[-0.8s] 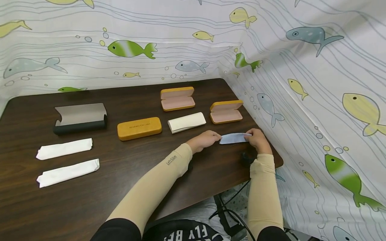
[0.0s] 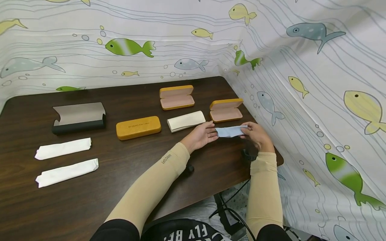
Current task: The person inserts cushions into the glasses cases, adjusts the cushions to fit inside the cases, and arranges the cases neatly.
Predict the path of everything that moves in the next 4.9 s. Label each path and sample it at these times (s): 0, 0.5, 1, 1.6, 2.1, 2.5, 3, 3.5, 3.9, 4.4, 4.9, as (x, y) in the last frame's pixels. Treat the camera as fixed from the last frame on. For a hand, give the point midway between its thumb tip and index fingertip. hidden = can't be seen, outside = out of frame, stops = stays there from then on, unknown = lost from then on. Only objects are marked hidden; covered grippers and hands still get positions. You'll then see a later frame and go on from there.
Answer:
folded light blue cloth: (230, 131) (228, 131) (227, 125) (225, 117) (223, 114) (222, 112) (223, 112) (226, 112) (226, 112) (227, 115) (227, 115)
left hand: (211, 123) (210, 123) (208, 117) (206, 111) (205, 109) (205, 107) (205, 108) (206, 107) (206, 107) (206, 104) (211, 104)
right hand: (239, 129) (237, 125) (237, 119) (235, 113) (233, 111) (232, 110) (233, 110) (236, 110) (239, 108) (243, 102) (238, 101)

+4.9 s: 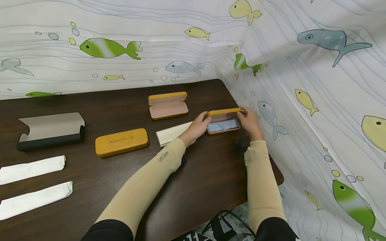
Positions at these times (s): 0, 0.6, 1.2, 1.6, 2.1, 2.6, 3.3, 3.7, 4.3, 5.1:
left hand: (206, 114) (207, 116) (209, 120) (209, 122) (209, 123) (209, 123) (208, 123) (209, 124) (209, 128) (201, 129)
right hand: (236, 109) (237, 111) (238, 115) (239, 117) (239, 119) (239, 119) (239, 119) (239, 120) (237, 123) (226, 120)

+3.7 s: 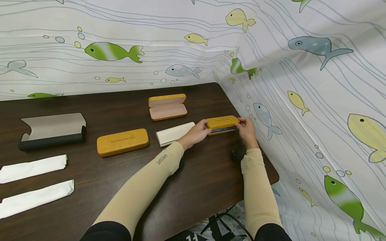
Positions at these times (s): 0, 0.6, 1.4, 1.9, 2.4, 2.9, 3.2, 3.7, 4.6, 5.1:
left hand: (207, 124) (207, 128) (200, 129) (182, 127) (149, 126) (116, 130) (90, 135) (45, 139) outside outside
right hand: (235, 121) (234, 124) (224, 121) (200, 121) (177, 122) (155, 125) (143, 127) (117, 133) (56, 156) (52, 162)

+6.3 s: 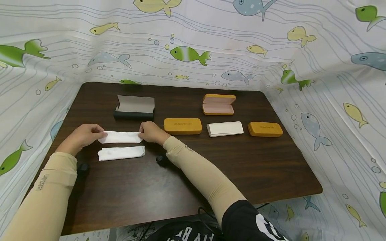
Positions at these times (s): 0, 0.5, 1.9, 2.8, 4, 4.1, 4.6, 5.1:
folded white tissue: (120, 137) (119, 133) (121, 128) (131, 111) stops
left hand: (98, 134) (99, 132) (102, 123) (112, 107) (115, 104) (115, 104) (113, 107) (114, 95)
right hand: (135, 135) (133, 133) (133, 126) (143, 109) (147, 108) (147, 108) (148, 112) (147, 99)

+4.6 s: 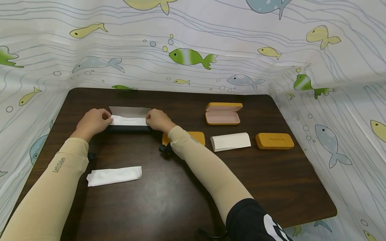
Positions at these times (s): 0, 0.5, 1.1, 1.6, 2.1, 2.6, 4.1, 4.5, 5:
black glasses case: (129, 120) (129, 120) (126, 125) (124, 127) (129, 128) stops
folded white tissue: (115, 176) (115, 176) (115, 176) (115, 176) (115, 176) (115, 176) (117, 171) (126, 162) (142, 154)
left hand: (104, 118) (104, 104) (99, 115) (98, 132) (91, 142) (97, 170) (93, 174) (104, 164) (122, 155)
right hand: (144, 123) (143, 108) (139, 117) (137, 132) (130, 145) (126, 168) (131, 168) (137, 158) (155, 149)

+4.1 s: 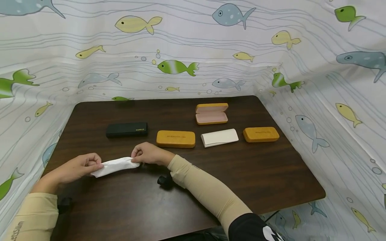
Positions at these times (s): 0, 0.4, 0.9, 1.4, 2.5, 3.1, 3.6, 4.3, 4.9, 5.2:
folded white tissue: (116, 166) (123, 158) (137, 150) (157, 143) (186, 127) (196, 120) (202, 118) (205, 119) (209, 119) (211, 119)
left hand: (96, 168) (105, 159) (120, 151) (142, 142) (173, 124) (182, 118) (188, 114) (189, 114) (190, 113) (192, 114)
right hand: (127, 162) (133, 153) (148, 144) (167, 136) (194, 123) (204, 117) (208, 115) (212, 115) (216, 116) (218, 116)

